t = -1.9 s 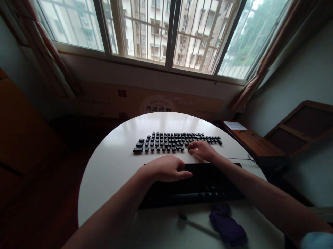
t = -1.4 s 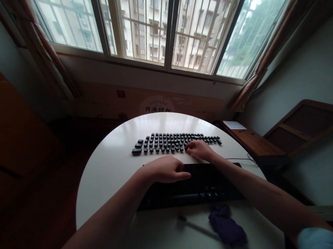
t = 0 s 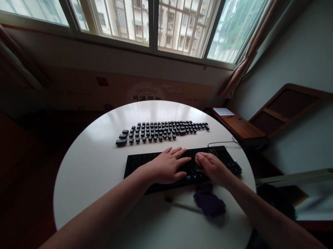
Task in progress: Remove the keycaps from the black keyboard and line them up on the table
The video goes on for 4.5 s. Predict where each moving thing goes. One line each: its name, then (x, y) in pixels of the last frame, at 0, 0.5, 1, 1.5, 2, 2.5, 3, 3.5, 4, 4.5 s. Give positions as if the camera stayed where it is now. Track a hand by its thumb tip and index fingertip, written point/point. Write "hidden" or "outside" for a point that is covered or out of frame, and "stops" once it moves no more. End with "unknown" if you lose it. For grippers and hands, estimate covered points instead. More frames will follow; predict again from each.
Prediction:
wire keycap puller: (198, 165) (204, 164) (230, 173) (190, 151) (197, 146) (204, 140) (210, 135) (208, 161) (208, 161) (215, 162)
small black keycap: hidden (195, 167) (188, 159) (181, 150) (178, 135) stops
left hand: (186, 176)/(191, 160) (187, 173)/(191, 159) (187, 159)/(182, 165) (184, 155)/(187, 158) (171, 140)/(165, 150) (173, 151)/(163, 158) (176, 158)/(170, 158) (190, 176)/(192, 158) stops
right hand: (196, 155)/(201, 166) (209, 152)/(209, 163) (219, 166)/(204, 164) (182, 155)/(180, 153) (181, 139)/(180, 137) (178, 137)/(177, 136) (215, 124)/(201, 132) (204, 153)/(207, 163) (202, 159)/(203, 168) (217, 151)/(215, 162)

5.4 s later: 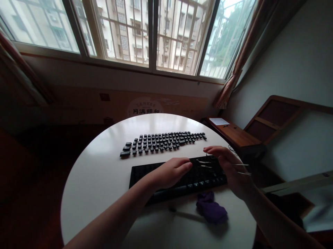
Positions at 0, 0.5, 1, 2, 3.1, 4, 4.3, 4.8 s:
wire keycap puller: (222, 166) (223, 171) (222, 183) (202, 165) hidden (228, 165) (224, 162) (220, 166)
wide black keycap: (197, 162) (196, 164) (195, 163) (189, 158) (186, 144) stops
left hand: (193, 164)/(186, 175) (195, 167)/(187, 176) (193, 169)/(189, 172) (189, 162)/(184, 167) (187, 171)/(179, 178) (199, 176)/(197, 163) (217, 183)/(213, 164) (216, 183)/(212, 164)
right hand: (221, 158)/(210, 156) (224, 164)/(216, 167) (221, 178)/(215, 176) (195, 165)/(190, 160) (185, 147)/(183, 145) (227, 160)/(225, 164) (220, 158)/(221, 163) (216, 164)/(215, 170)

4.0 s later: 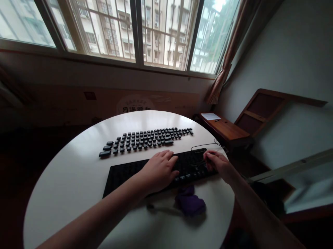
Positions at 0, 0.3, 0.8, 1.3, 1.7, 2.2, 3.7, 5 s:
wire keycap puller: (207, 160) (205, 157) (201, 161) (209, 159) (209, 166) (195, 160) (213, 141) (215, 159)
small black keycap: hidden hidden hidden (199, 163) (191, 158) (185, 154) (175, 140) (175, 140)
left hand: (179, 172)/(178, 159) (196, 178)/(195, 159) (196, 178)/(195, 160) (196, 177)/(194, 160) (192, 160)/(189, 164) (187, 156)/(188, 161) (192, 166)/(191, 167) (198, 177)/(202, 172)
right hand: (205, 155)/(205, 159) (200, 153)/(202, 158) (197, 159)/(196, 166) (208, 153)/(207, 160) (207, 163)/(202, 169) (191, 158)/(186, 155) (214, 130)/(204, 140) (212, 154)/(212, 162)

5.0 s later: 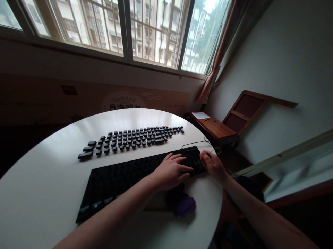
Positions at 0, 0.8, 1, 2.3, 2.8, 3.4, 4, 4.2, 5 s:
wire keycap puller: (205, 158) (200, 169) (202, 165) hidden (200, 136) (209, 153) (206, 155) (212, 153) (201, 157)
small black keycap: hidden (183, 161) (179, 156) (170, 139) stops
small black keycap: hidden hidden hidden hidden hidden hidden hidden (203, 161) (181, 156)
left hand: (189, 176)/(193, 171) (184, 161)/(182, 168) (180, 158)/(181, 164) (180, 155)/(178, 169) (182, 157)/(178, 170) (183, 156)/(178, 168) (183, 157)/(178, 169) (183, 158)/(178, 169) (182, 158)/(181, 165)
right hand: (202, 153)/(203, 160) (195, 166)/(192, 171) (197, 161)/(191, 162) (171, 140)/(169, 139) (205, 124)/(191, 132) (203, 145)/(205, 154) (202, 153)/(205, 161) (209, 147)/(209, 155) (195, 154)/(190, 156)

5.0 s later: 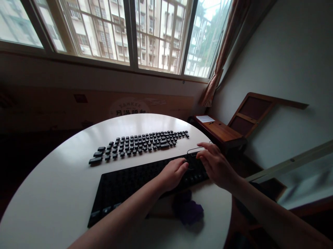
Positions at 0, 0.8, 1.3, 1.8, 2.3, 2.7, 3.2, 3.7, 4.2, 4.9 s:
wire keycap puller: (207, 162) hidden hidden (216, 151) (217, 157) (213, 156) (220, 156) (206, 170) (204, 160) hidden
small black keycap: (187, 161) (178, 142) stops
small black keycap: hidden hidden hidden hidden hidden hidden (210, 163) (191, 168) (188, 158) (182, 142)
right hand: (202, 159)/(196, 161) (180, 144)/(178, 142) (180, 143)/(178, 140) (213, 142)/(212, 153) (211, 151)/(213, 160) (206, 155)/(211, 163) (215, 150)/(217, 159) (200, 166)/(197, 176) (199, 159)/(193, 160) (185, 143)/(183, 142)

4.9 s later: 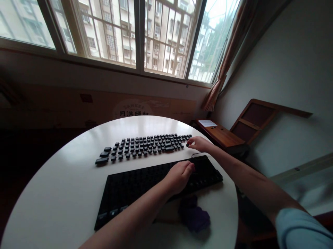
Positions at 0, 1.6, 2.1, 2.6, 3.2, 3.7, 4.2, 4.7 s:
wire keycap puller: hidden (235, 167) (226, 168) (230, 169) (237, 173) (217, 191) (234, 179) (201, 170)
oblong black keycap: hidden (220, 172) (220, 172) (220, 172) (221, 168) (200, 173) (190, 162) (192, 161)
left hand: (193, 164)/(194, 173) (196, 169)/(194, 173) (194, 178)/(201, 182) (192, 178)/(201, 184) (195, 178)/(201, 180) (198, 173)/(195, 177) (193, 165)/(189, 169) (192, 164)/(188, 168)
right hand: (190, 147)/(188, 145) (233, 163)/(228, 166) (221, 165)/(221, 169) (225, 166)/(224, 169) (230, 171)/(229, 172) (208, 189)/(207, 192) (226, 175)/(222, 179) (198, 168)/(194, 166)

